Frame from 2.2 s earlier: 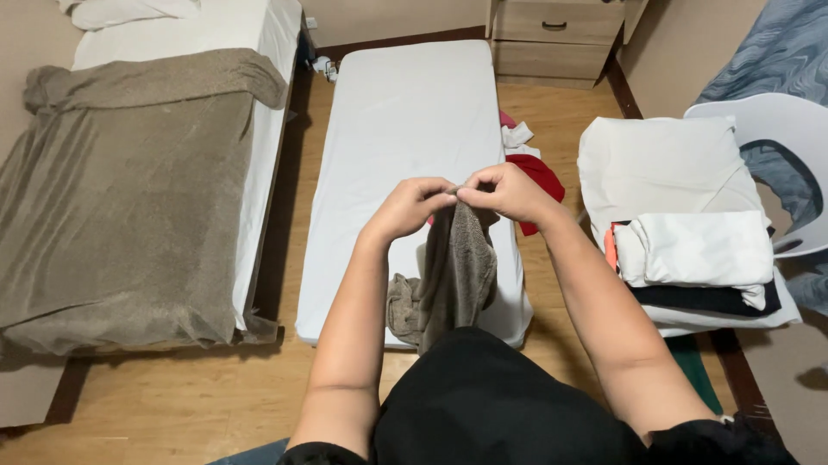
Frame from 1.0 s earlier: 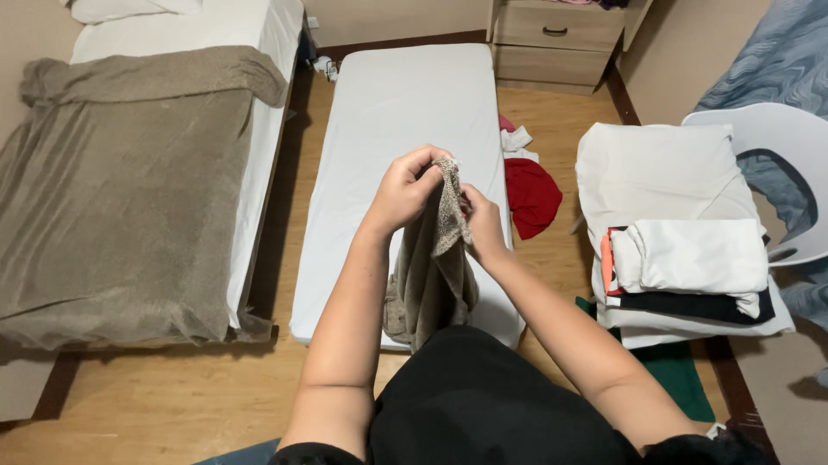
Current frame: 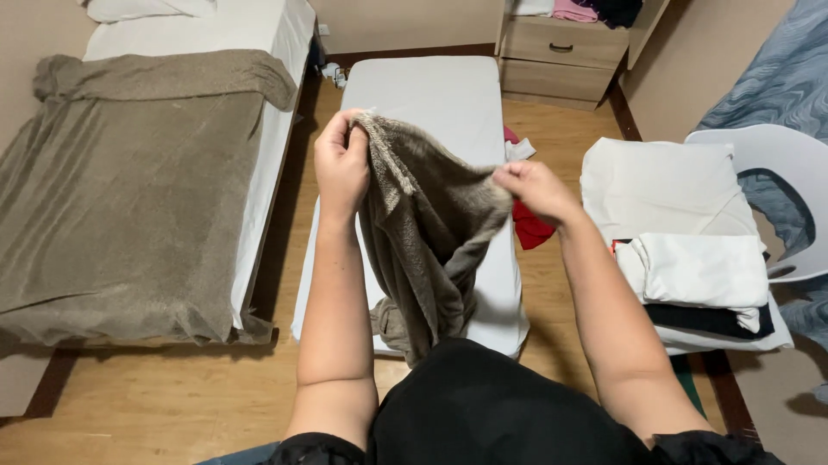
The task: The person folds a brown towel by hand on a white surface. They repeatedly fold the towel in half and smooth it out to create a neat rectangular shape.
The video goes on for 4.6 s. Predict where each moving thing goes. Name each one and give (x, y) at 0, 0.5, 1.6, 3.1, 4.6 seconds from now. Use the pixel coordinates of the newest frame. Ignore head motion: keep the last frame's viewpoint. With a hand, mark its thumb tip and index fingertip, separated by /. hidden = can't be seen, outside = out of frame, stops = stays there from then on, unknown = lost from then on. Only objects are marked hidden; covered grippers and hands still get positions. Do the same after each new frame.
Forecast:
brown towel: (423, 226) (442, 248) (430, 230) (458, 255) (464, 241)
left hand: (360, 122)/(375, 115) (446, 169)/(462, 159) (389, 119)/(404, 111) (479, 201)/(478, 196) (459, 155)/(467, 157)
right hand: (497, 177)/(493, 180) (471, 140)/(466, 150) (488, 203)/(492, 192) (483, 181)/(504, 188) (480, 173)/(481, 159)

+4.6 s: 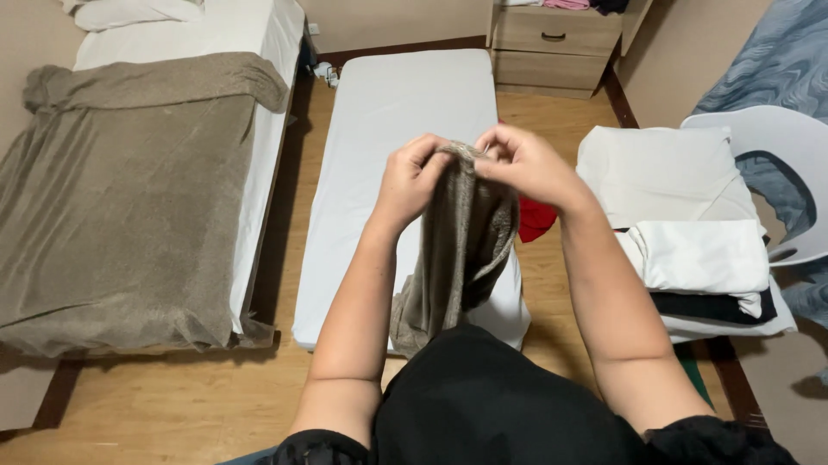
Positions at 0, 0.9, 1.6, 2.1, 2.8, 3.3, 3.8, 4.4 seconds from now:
brown towel: (458, 239) (460, 245) (462, 244) (439, 238) (451, 248) (439, 236) (435, 257) (448, 242)
left hand: (451, 153)/(458, 155) (465, 157)/(470, 162) (472, 176)/(478, 175) (431, 148)/(438, 151) (457, 173)/(462, 177) (426, 160)/(430, 163) (446, 169)/(453, 170) (471, 186)/(460, 173)
right hand: (472, 171)/(472, 157) (485, 161)/(477, 144) (470, 158)/(473, 170) (496, 187)/(493, 183) (471, 169)/(466, 170) (499, 176)/(493, 164) (459, 190)/(453, 165) (501, 130)/(485, 120)

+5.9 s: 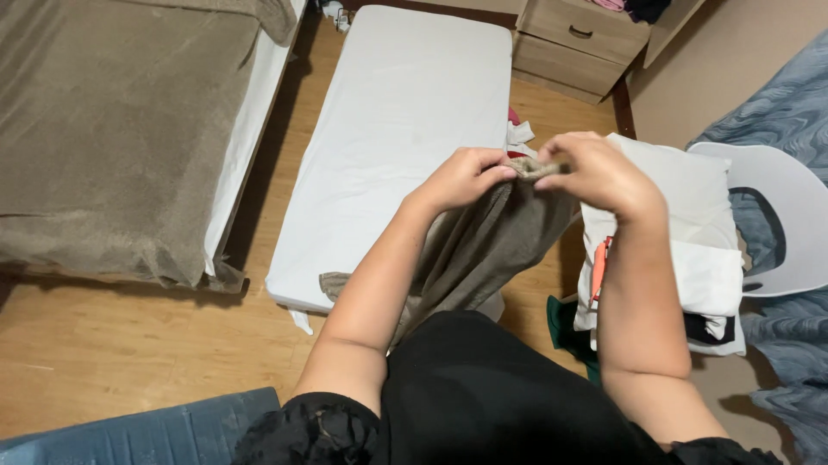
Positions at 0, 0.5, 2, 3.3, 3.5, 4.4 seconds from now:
brown towel: (476, 239) (461, 246) (474, 244) (480, 237) (478, 234) (502, 210)
left hand: (512, 173)/(511, 176) (504, 164)/(503, 169) (528, 175)/(511, 184) (529, 152)/(531, 162) (532, 152)/(514, 172) (477, 160)/(480, 158)
right hand: (537, 187)/(541, 162) (488, 185)/(499, 144) (521, 187)/(526, 192) (516, 186)/(519, 122) (504, 177)/(511, 166) (623, 114)/(643, 132)

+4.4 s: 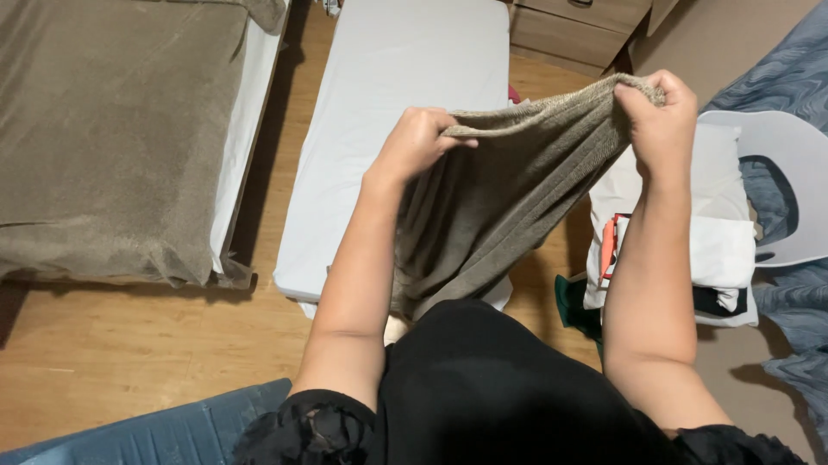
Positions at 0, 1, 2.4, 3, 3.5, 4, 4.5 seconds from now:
brown towel: (498, 194) (498, 208) (511, 188) (490, 182) (469, 175) (497, 150) (476, 130)
left hand: (470, 143)/(472, 141) (484, 200)/(465, 201) (420, 113)/(421, 105) (432, 69)/(450, 48) (396, 46)/(396, 52) outside/(382, 27) outside
right hand: (620, 86)/(641, 103) (581, 114)/(585, 107) (673, 110)/(684, 105) (606, 133)/(602, 123) (569, 153)/(567, 151) (672, 59)/(679, 46) (639, 89)/(642, 86)

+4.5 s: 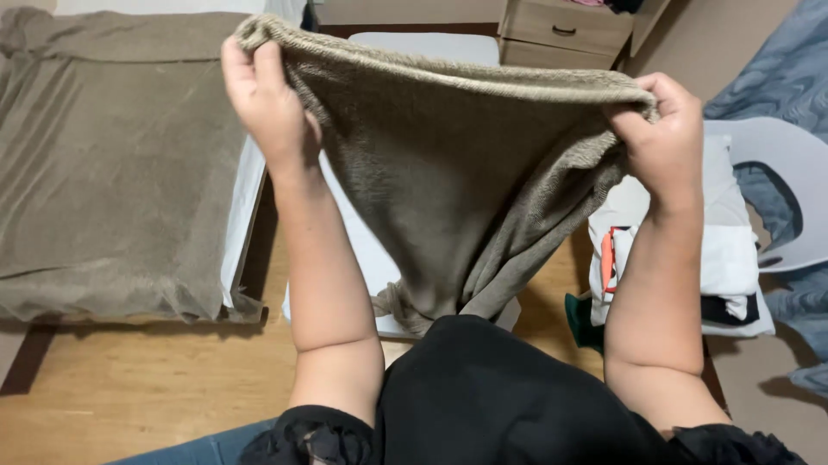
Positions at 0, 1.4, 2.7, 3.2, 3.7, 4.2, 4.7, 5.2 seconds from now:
brown towel: (459, 161) (478, 246) (463, 231) (463, 231) (473, 244) (477, 246) (473, 248) (466, 227)
left hand: (280, 46)/(275, 39) (522, 156)/(520, 141) (422, 104)/(453, 104) (428, 106)/(454, 115) (478, 143)/(516, 115) (500, 144)/(516, 132) (499, 178)/(504, 155) (431, 139)/(442, 123)
right hand: (612, 111)/(614, 109) (529, 151)/(531, 128) (487, 211)/(485, 188) (507, 183)/(494, 165) (521, 171)/(500, 165) (524, 164)/(518, 142) (512, 177)/(512, 158) (538, 180)/(537, 151)

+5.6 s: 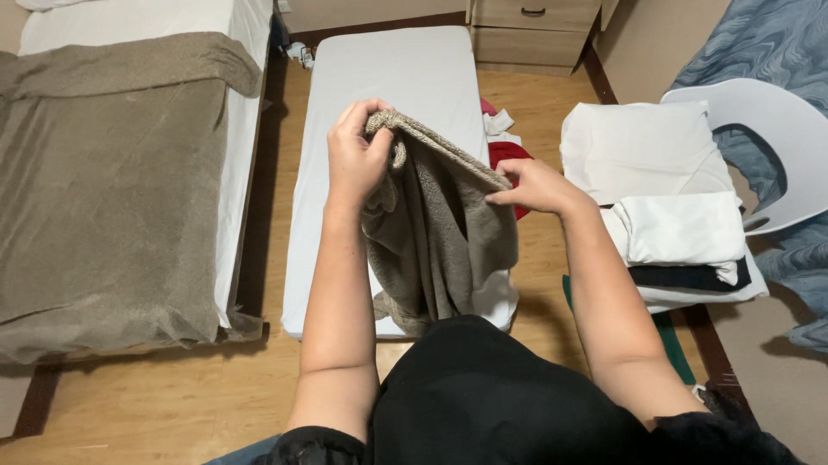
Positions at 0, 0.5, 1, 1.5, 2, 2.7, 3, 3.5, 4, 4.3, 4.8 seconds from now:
brown towel: (436, 226) (452, 241) (457, 249) (430, 226) (423, 228) (434, 244) (439, 250) (439, 249) (442, 249) (439, 248) (451, 222)
left hand: (383, 131)/(389, 112) (440, 169)/(452, 151) (459, 185)/(473, 165) (399, 163)/(406, 142) (387, 155)/(391, 133) (413, 174)/(427, 151) (445, 185)/(459, 162) (442, 179)/(454, 156) (446, 177)/(461, 157) (445, 177)/(458, 156) (403, 170)/(416, 153)
right hand: (494, 201)/(500, 187) (483, 159)/(468, 145) (475, 179)/(484, 164) (487, 223)/(497, 212) (499, 228)/(505, 225) (481, 172)/(487, 165) (465, 176)/(467, 169) (470, 180)/(467, 159) (473, 158)/(477, 146) (462, 177)/(460, 161) (610, 102)/(619, 94)

